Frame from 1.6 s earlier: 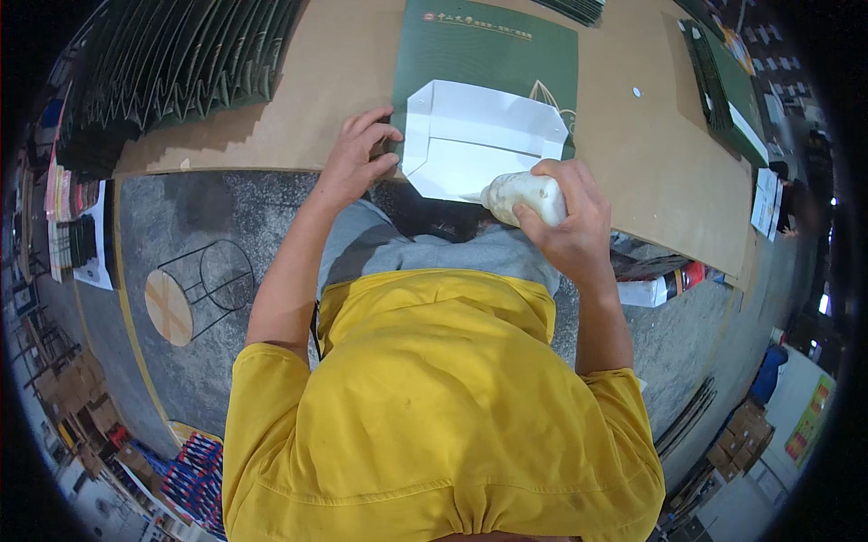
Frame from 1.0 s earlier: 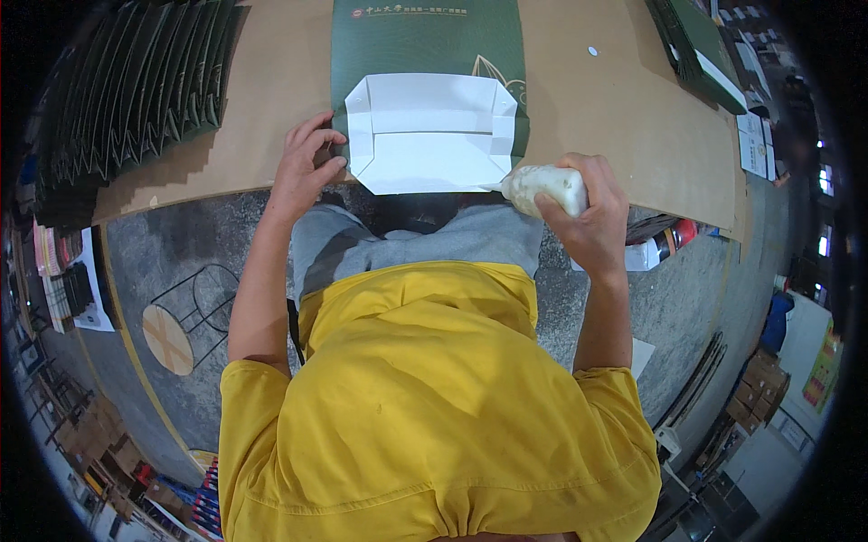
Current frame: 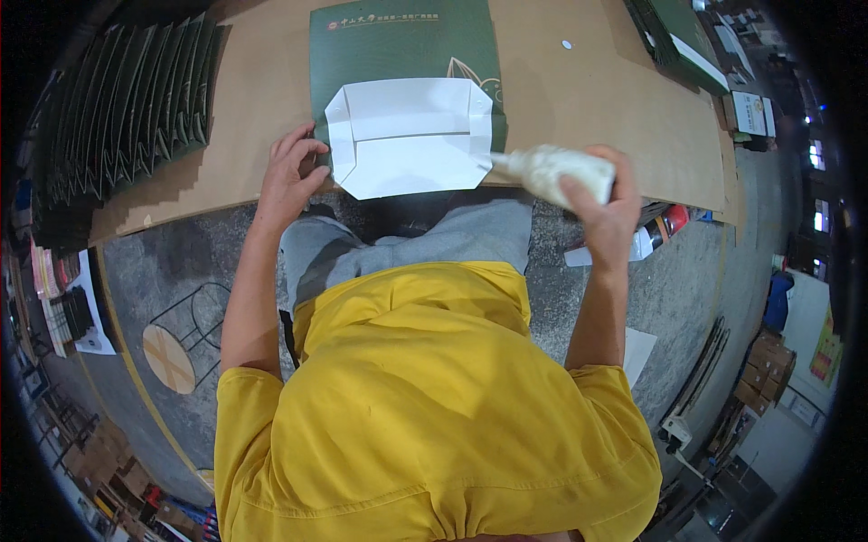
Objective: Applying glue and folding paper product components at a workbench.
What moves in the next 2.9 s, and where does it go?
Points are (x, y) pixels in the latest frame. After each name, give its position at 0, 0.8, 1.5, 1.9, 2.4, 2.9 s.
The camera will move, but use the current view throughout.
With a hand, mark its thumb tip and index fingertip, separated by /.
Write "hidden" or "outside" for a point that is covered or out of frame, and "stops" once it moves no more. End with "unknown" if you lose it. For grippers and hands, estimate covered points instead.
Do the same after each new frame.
white glue bottle: (559, 173) (592, 133) stops
green paper bag: (406, 92) (398, 88) (403, 80) (400, 84) (416, 76) (253, 70)
left hand: (322, 170)/(320, 149) (312, 142)/(316, 110) (348, 171)/(335, 141) (358, 142)/(336, 134) (289, 95)/(275, 84) (189, 98)/(189, 80)
right hand: (564, 180)/(585, 149) (532, 124)/(546, 95) (472, 159)/(481, 129) (457, 126)/(483, 114) (469, 125)/(511, 109) (279, 99)/(306, 63)

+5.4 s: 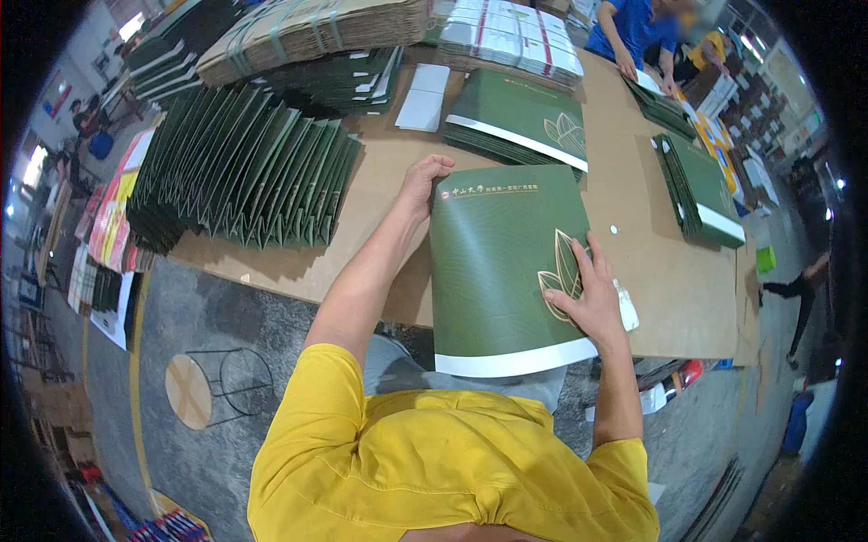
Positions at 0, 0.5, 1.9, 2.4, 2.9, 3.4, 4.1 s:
green paper bag: (510, 267) (484, 274) (461, 261) (476, 263) (478, 267) (478, 275) (478, 263)
left hand: (446, 168)/(449, 166) (436, 190)/(431, 195) (413, 204)/(390, 180) (414, 211)/(411, 222) (416, 223)/(413, 206) (444, 216)/(436, 188) (440, 214)/(433, 185)
right hand: (545, 295)/(577, 242) (510, 302)/(536, 255) (498, 250)/(536, 227) (535, 228)/(540, 238) (531, 214)/(540, 209) (504, 217)/(533, 203) (500, 298)/(526, 270)

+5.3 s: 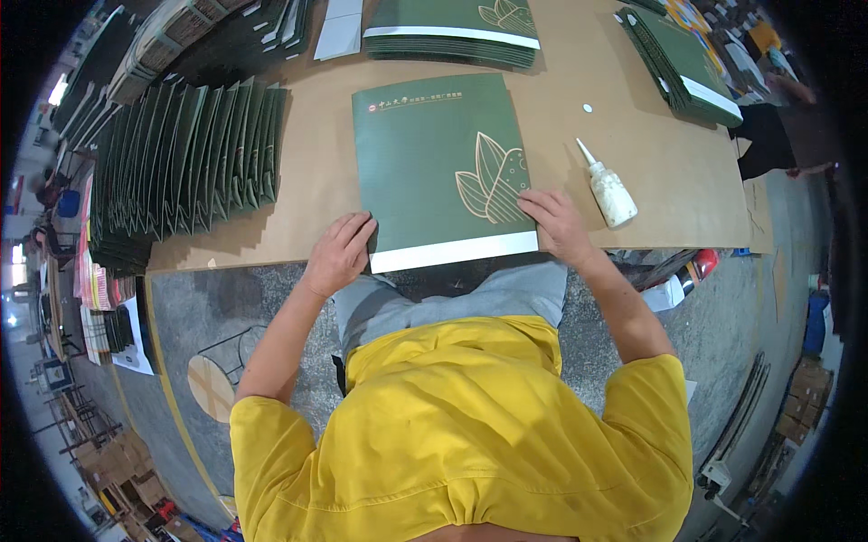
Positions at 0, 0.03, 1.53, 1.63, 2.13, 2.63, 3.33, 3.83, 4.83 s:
green paper bag: (442, 171) (438, 171) (439, 150) (442, 145) (444, 148) (446, 153) stops
left hand: (366, 242)/(370, 216) (362, 244)/(369, 221) (359, 221)/(362, 213) (356, 215)/(355, 204) (366, 222)/(369, 211) (363, 214)/(371, 215) (365, 204)/(365, 200) (360, 203)/(358, 201) (516, 217)/(511, 211)
right hand: (534, 214)/(521, 194) (537, 218)/(521, 199) (535, 190)/(523, 191) (538, 189)/(527, 190) (402, 202)/(400, 204) (387, 221)/(388, 213) (395, 240)/(390, 227) (532, 209)/(524, 212) (533, 205)/(523, 205)

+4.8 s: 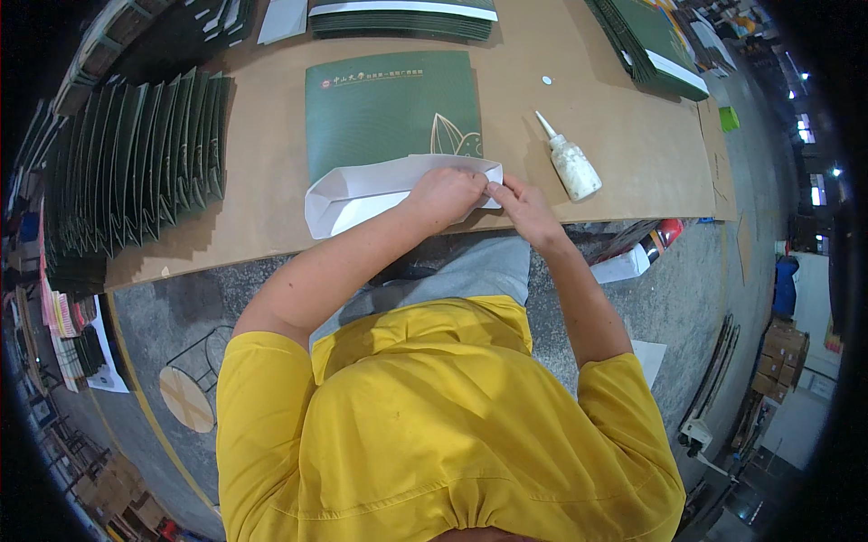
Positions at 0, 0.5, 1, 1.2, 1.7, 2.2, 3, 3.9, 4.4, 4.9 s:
green paper bag: (395, 138) (396, 145) (392, 146) (391, 147) (392, 150) (391, 148) (393, 146) (393, 150) (393, 158) (393, 145)
left hand: (473, 194)/(469, 189) (485, 193)/(483, 186) (474, 201)/(478, 181) (468, 199)/(473, 176) (374, 207)/(357, 168) (340, 192)/(330, 161) (336, 195)/(341, 181) (366, 225)/(367, 198) (334, 244)/(340, 224) (340, 223)/(335, 224)
right hand: (492, 183)/(481, 182) (505, 183)/(510, 184) (491, 175)/(498, 173) (512, 151)/(493, 145) (415, 190)/(452, 146) (444, 169)/(450, 135) (464, 175)/(458, 167) (443, 205)/(431, 178) (475, 234)/(464, 200) (466, 203)/(466, 194)

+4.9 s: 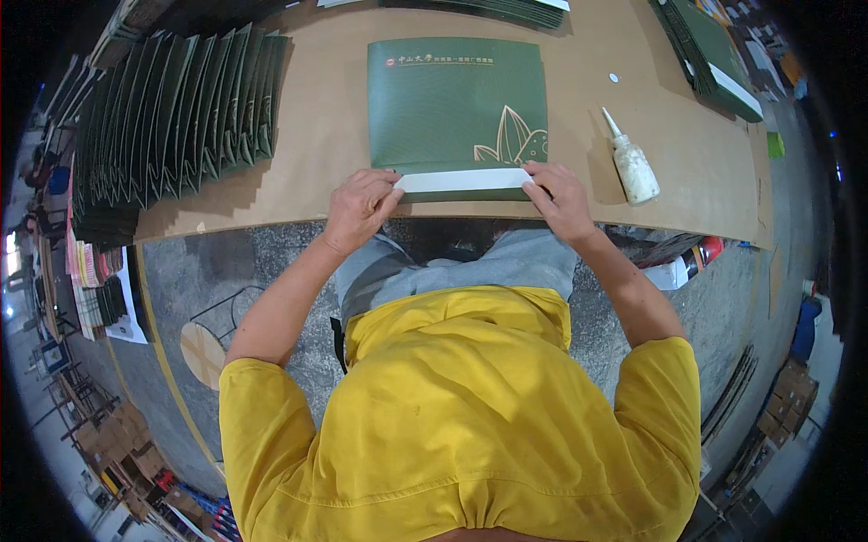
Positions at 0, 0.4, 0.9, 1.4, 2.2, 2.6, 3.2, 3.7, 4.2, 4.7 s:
white glue bottle: (633, 169) (633, 169) (633, 169) (640, 163) (443, 167) (449, 167) (594, 173) (632, 178) (488, 192) (448, 201)
left hand: (396, 193)/(389, 194) (438, 166)/(443, 136) (419, 165)/(413, 124) (396, 154)/(391, 148) (405, 151)/(400, 148) (405, 151)/(401, 147) unknown
right hand: (526, 190)/(527, 181) (471, 155)/(465, 126) (503, 155)/(526, 115) (646, 178)/(654, 165) (470, 182)/(465, 140) (475, 182)/(478, 141) (589, 184)/(618, 158) (635, 185)/(661, 167) (503, 191)/(522, 148) (461, 201)/(463, 160)

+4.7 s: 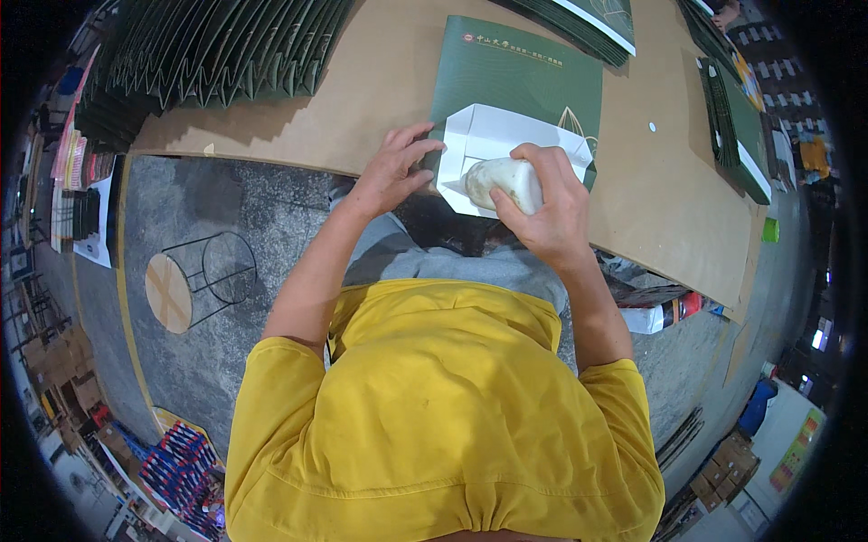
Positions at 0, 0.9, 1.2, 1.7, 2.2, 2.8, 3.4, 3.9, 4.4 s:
white glue bottle: (502, 186) (542, 219) (565, 225) (603, 240) (626, 239) (607, 245) (569, 230) (533, 211) (665, 225)
left hand: (425, 176)/(441, 145) (424, 176)/(439, 145) (420, 175)/(437, 144) (415, 174)/(432, 143) (413, 172)/(430, 142) (417, 171)/(432, 141) (421, 172)/(436, 143) (423, 172)/(438, 143) (423, 136)/(429, 108)
right hand: (501, 192)/(518, 154) (541, 223)/(559, 193) (565, 229)/(584, 201) (602, 241)/(624, 221) (627, 242)/(654, 225) (610, 246)/(633, 229) (568, 232)/(591, 208) (538, 216)/(559, 187) (681, 239)/(672, 224)

